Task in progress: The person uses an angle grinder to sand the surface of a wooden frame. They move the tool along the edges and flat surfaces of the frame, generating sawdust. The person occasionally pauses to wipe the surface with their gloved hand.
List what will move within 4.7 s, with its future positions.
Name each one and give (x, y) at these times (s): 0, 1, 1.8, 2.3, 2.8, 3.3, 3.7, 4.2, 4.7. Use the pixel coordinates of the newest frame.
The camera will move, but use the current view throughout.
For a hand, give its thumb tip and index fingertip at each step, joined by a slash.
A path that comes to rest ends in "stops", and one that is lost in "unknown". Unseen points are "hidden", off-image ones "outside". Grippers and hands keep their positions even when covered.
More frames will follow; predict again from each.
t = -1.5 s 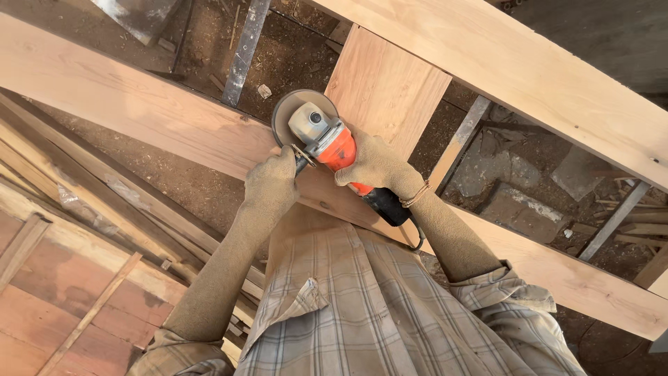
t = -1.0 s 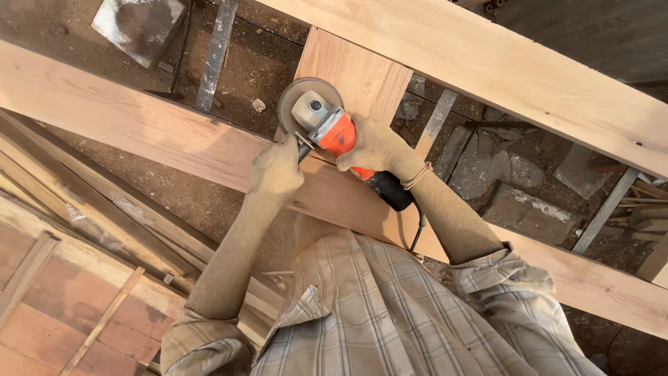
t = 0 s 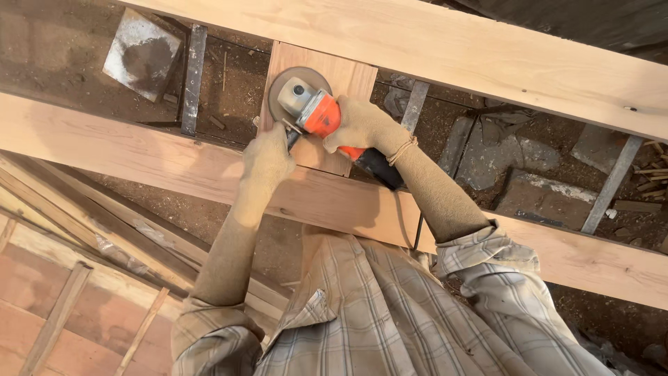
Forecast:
orange and black angle grinder: (323, 119) (362, 67) (375, 94) (314, 207) (338, 209) (442, 250) (518, 293) (610, 316) (511, 276)
left hand: (285, 152)/(280, 141) (315, 102)/(308, 90) (323, 130)/(319, 114) (287, 239)/(278, 227) (298, 223)/(295, 209) (391, 233)/(399, 221) (436, 242)/(432, 208) (326, 198)/(300, 162) (250, 171)/(236, 140)
right hand: (333, 151)/(331, 116) (360, 103)/(365, 83) (377, 133)/(385, 102) (326, 238)/(323, 188) (332, 241)/(341, 208) (428, 269)/(439, 245) (503, 304)/(511, 286) (594, 317)/(597, 305) (495, 284)/(500, 267)

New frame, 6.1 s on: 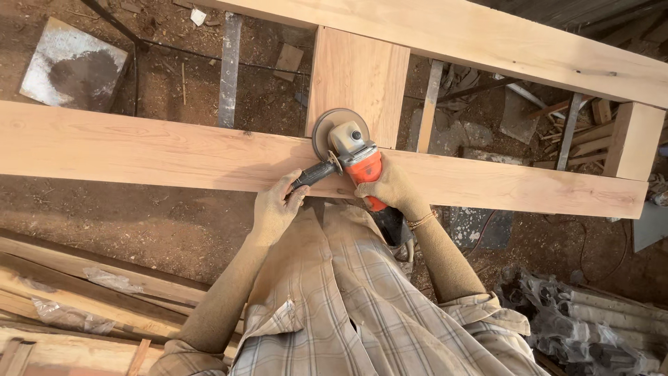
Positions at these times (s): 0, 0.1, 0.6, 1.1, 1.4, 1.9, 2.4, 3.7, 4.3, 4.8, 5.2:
orange and black angle grinder: (364, 170) (375, 174) (444, 213) (436, 201) (385, 164) (369, 133) (371, 76) (379, 170) (407, 67) (281, 10) outside
left hand: (306, 188)/(300, 170) (317, 189)/(310, 171) (385, 185)/(378, 168) (290, 186)/(280, 159) (322, 190)/(305, 160) (322, 167)/(315, 153) (322, 109)/(315, 94) (319, 166)/(326, 150) (347, 56)/(359, 37) (219, 14)/outside (53, 13)/outside
right hand: (359, 192)/(362, 165) (369, 196)/(372, 170) (434, 224)/(434, 210) (423, 213)/(423, 203) (380, 184)/(386, 159) (377, 154)/(380, 128) (378, 99)/(380, 72) (370, 187)/(376, 171) (394, 76)/(395, 70) (267, 22)/(270, 17) outside

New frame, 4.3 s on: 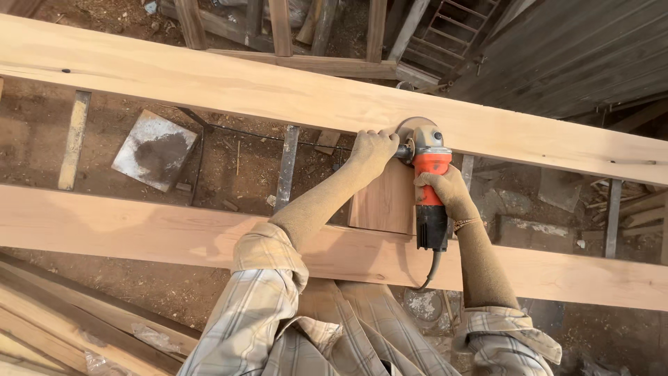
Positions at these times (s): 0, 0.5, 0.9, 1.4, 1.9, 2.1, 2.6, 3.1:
orange and black angle grinder: (431, 169) (314, 130) (177, 117) (274, 110) (403, 136) (370, 130) (167, 87) (26, 81)
left hand: (374, 157)/(385, 140) (262, 132)/(264, 121) (136, 143)/(130, 128) (226, 120)/(226, 108) (359, 122)/(363, 118) (325, 121)/(328, 116) (134, 101)/(133, 88) (13, 118)/(1, 94)
right hand: (418, 181)/(419, 174) (300, 145)/(303, 140) (168, 141)/(173, 134) (263, 128)/(266, 125) (389, 147)/(388, 140) (359, 142)/(359, 134) (149, 107)/(153, 100) (2, 106)/(8, 100)

